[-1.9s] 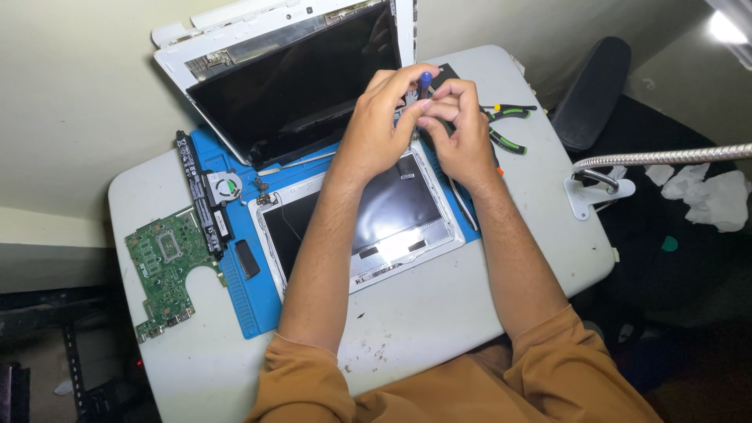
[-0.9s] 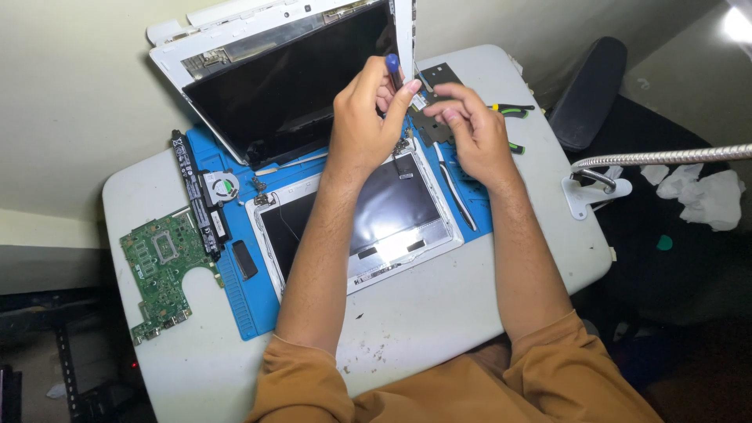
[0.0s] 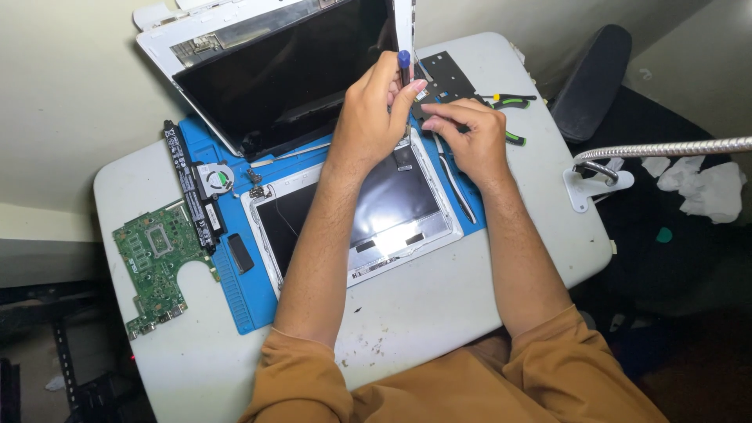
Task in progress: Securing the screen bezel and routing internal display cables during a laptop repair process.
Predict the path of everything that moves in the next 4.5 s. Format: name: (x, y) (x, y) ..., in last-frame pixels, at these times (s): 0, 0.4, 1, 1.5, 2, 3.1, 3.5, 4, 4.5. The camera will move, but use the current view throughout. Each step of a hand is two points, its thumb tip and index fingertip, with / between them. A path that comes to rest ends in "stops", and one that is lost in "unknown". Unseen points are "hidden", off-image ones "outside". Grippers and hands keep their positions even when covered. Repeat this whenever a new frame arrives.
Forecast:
blue-capped precision screwdriver: (405, 75) (417, 80) (417, 81) (429, 81) (429, 79) (436, 86) (386, 57) (390, 59) (424, 104)
left hand: (418, 82)/(404, 90) (428, 87)/(421, 89) (427, 89)/(419, 90) (434, 98)/(431, 93) (444, 96)/(442, 76) (446, 103)/(443, 98) (403, 66)/(398, 68) (408, 70)/(403, 72) (435, 117)/(435, 115)
right hand: (427, 118)/(424, 110) (418, 116)/(414, 116) (416, 117)/(414, 117) (420, 118)/(420, 122) (421, 121)/(428, 127) (428, 115)/(434, 130) (431, 129)/(430, 110) (425, 134)/(428, 114) (448, 134)/(450, 119)

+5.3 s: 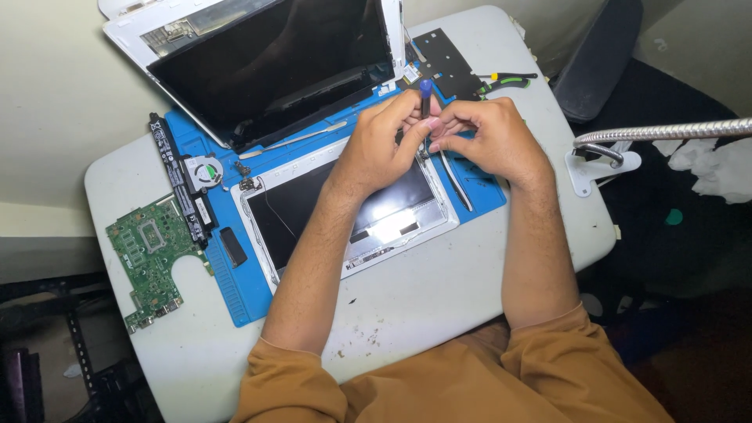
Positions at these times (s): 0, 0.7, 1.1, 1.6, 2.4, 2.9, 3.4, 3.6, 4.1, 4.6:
blue-capped precision screwdriver: (425, 106) (434, 114) (442, 113) (438, 121) (440, 126) (423, 115) (380, 93) (379, 91) (401, 102) (449, 148)
left hand: (440, 116)/(433, 119) (460, 127)/(422, 127) (453, 128)/(439, 121) (453, 139)/(446, 132) (464, 145)/(443, 120) (444, 122)/(424, 125) (407, 94)/(393, 102) (408, 92)/(393, 99) (427, 107)/(406, 116) (470, 158)/(463, 159)
right hand: (431, 146)/(431, 134) (437, 141)/(437, 134) (431, 139)/(427, 132) (436, 145)/(434, 148) (434, 146)/(433, 152) (446, 155)/(442, 146) (431, 166)/(428, 160) (434, 160)/(429, 162) (471, 180)/(468, 177) (473, 182)/(472, 178)

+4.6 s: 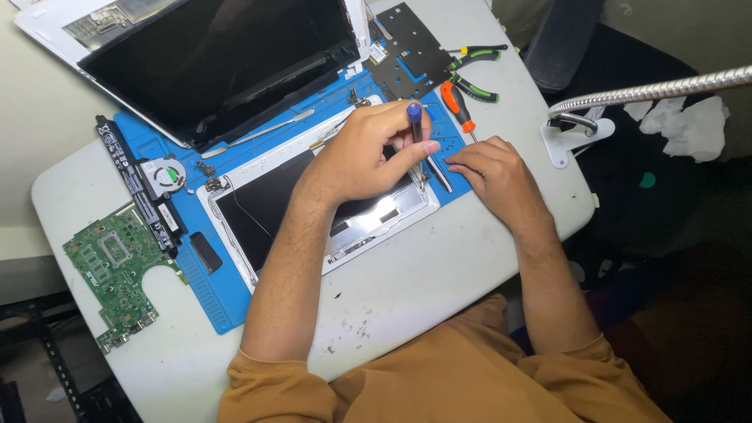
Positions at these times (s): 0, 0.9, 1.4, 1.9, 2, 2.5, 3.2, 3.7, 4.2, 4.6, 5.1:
blue-capped precision screwdriver: (417, 133) (422, 139) (423, 139) (422, 135) (423, 135) (430, 144) (448, 154) (444, 149) (451, 151) (448, 150) (439, 151)
left hand: (439, 142)/(432, 143) (439, 147)/(435, 148) (442, 146)/(435, 147) (442, 143)/(435, 144) (442, 144)/(437, 144) (447, 159)/(444, 155) (461, 171)/(472, 156) (467, 162)/(431, 154) (478, 170)/(431, 160) (465, 171)/(450, 153) (462, 169)/(467, 141)
right hand: (448, 164)/(447, 160) (449, 164)/(446, 162) (425, 171)/(422, 169) (425, 171)/(423, 171) (425, 172)/(422, 172) (425, 176)/(427, 171) (437, 167)/(459, 151) (439, 157)/(473, 135) (438, 166)/(473, 142) (424, 182)/(455, 136) (422, 181)/(450, 129)

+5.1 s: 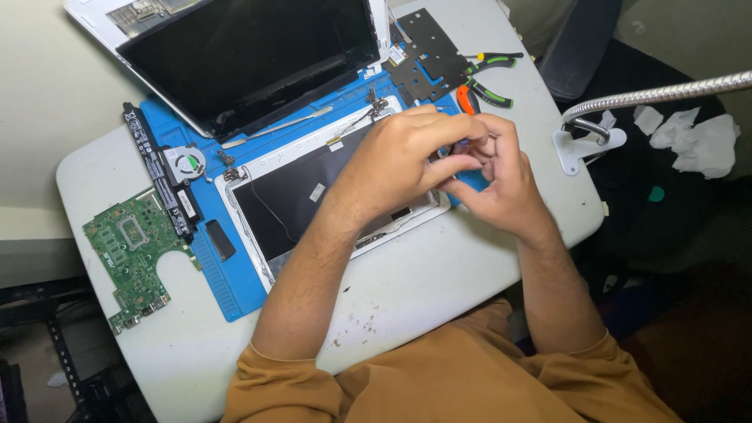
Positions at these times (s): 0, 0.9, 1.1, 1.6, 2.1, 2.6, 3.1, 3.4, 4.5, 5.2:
blue-capped precision screwdriver: (458, 147) (466, 147) (449, 135) (400, 103) (262, 97) (213, 238) (224, 266) (222, 269) (220, 293) (220, 293)
metal hinge with long bracket: (233, 203) (233, 203) (233, 203) (233, 203) (233, 203) (233, 203) (233, 203) (233, 203) (230, 215) (246, 217)
left hand: (479, 165)/(486, 138) (472, 166)/(495, 129) (476, 152)/(485, 109) (428, 106)/(411, 72) (279, 71)/(216, 80) (195, 273)/(197, 246) (212, 300)/(211, 277) (208, 304)/(204, 281) (288, 293)/(248, 276) (289, 291)/(250, 275)
right hand: (437, 178)/(467, 128) (473, 164)/(479, 124) (486, 153)/(480, 130) (461, 170)/(461, 162) (467, 169)/(464, 158) (407, 211)/(401, 194) (332, 214)/(325, 197) (291, 188)/(290, 172) (207, 158)/(213, 156) (217, 149)/(217, 143)

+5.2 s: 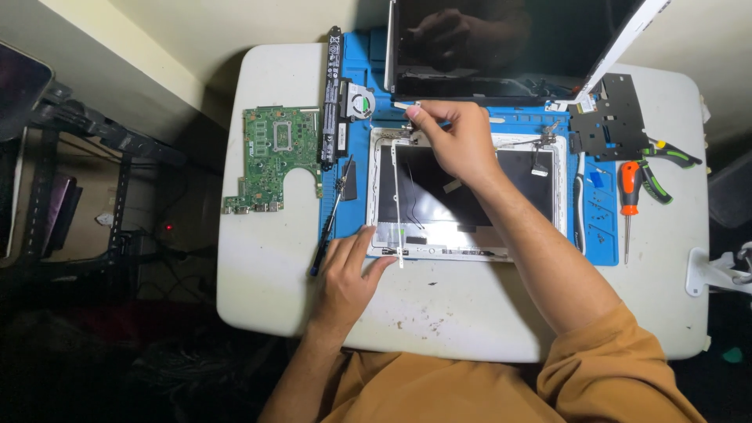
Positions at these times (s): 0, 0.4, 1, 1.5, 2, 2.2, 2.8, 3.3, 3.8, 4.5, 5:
metal hinge with long bracket: (396, 176) (463, 184) (431, 193) (300, 154) (304, 153) (309, 155) (309, 169) stops
metal hinge with long bracket: (557, 168) (557, 168) (557, 168) (557, 168) (557, 168) (557, 168) (573, 176) (565, 175) (571, 173) (500, 191) (305, 165)
left hand: (398, 258)/(374, 227) (403, 261)/(396, 242) (400, 246)/(402, 247) (304, 198)/(305, 196) (308, 196)/(307, 192) (304, 196)/(301, 193) (489, 259)/(484, 222) (501, 266)/(493, 218) (500, 265)/(494, 218) (474, 247)/(473, 236) (298, 216)/(297, 211)
right hand: (413, 108)/(412, 102) (497, 145)/(495, 145) (464, 170)/(463, 163) (479, 169)/(470, 192) (499, 165)/(500, 173) (602, 123)/(600, 128) (559, 133)/(557, 126) (548, 128)/(547, 127) (564, 121)/(563, 119) (505, 145)/(505, 140) (448, 184)/(452, 166)

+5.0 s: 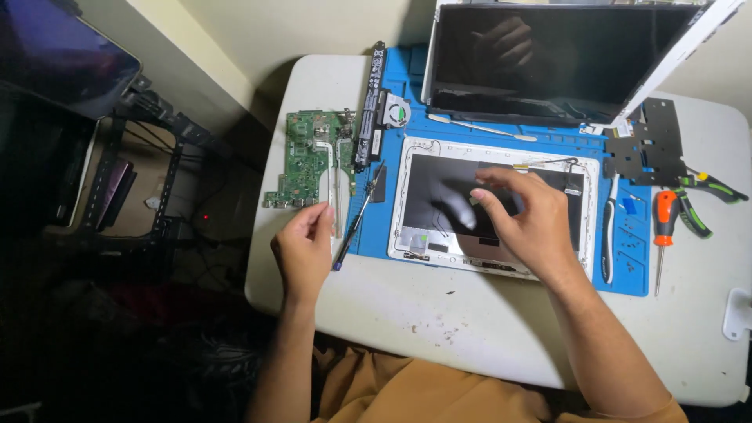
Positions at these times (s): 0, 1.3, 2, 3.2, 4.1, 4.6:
metal hinge with long bracket: (338, 162) (354, 172) stops
white and gray toothbrush: (610, 228) (634, 226) (605, 226) (544, 200) (572, 177) (569, 163)
display cable with gold connector: (537, 163) (537, 163) (537, 163) (535, 167) (535, 202) (534, 204)
left hand: (327, 209)/(326, 205) (447, 253)/(444, 250) (503, 287)/(503, 259) (497, 218)/(503, 199) (531, 188)/(561, 177) (520, 175)/(553, 165)
right hand: (472, 192)/(478, 176) (635, 222)/(649, 217) (584, 247)/(591, 231) (569, 173)/(571, 159) (577, 218)/(572, 202) (577, 216)/(573, 202)

